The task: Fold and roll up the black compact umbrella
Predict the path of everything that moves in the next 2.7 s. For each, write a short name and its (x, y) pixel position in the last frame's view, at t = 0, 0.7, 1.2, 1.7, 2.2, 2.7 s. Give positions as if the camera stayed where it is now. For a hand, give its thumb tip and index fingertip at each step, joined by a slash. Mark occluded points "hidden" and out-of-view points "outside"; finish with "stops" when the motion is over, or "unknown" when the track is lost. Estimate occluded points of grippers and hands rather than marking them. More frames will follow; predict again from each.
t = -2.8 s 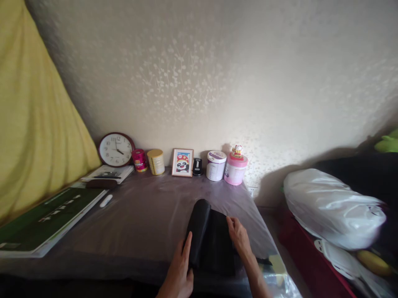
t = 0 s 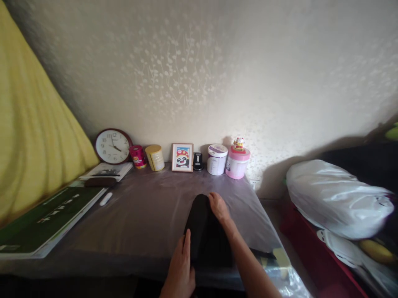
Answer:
left hand: (185, 270)/(188, 230) (186, 267)/(188, 231) (187, 266)/(188, 232) (186, 263)/(183, 235) (190, 258)/(191, 233) (186, 265)/(187, 234)
right hand: (210, 196)/(208, 194) (216, 214)/(218, 210) (198, 209)/(198, 204) (190, 215)/(186, 214) (189, 217)/(185, 217) (194, 208)/(189, 207)

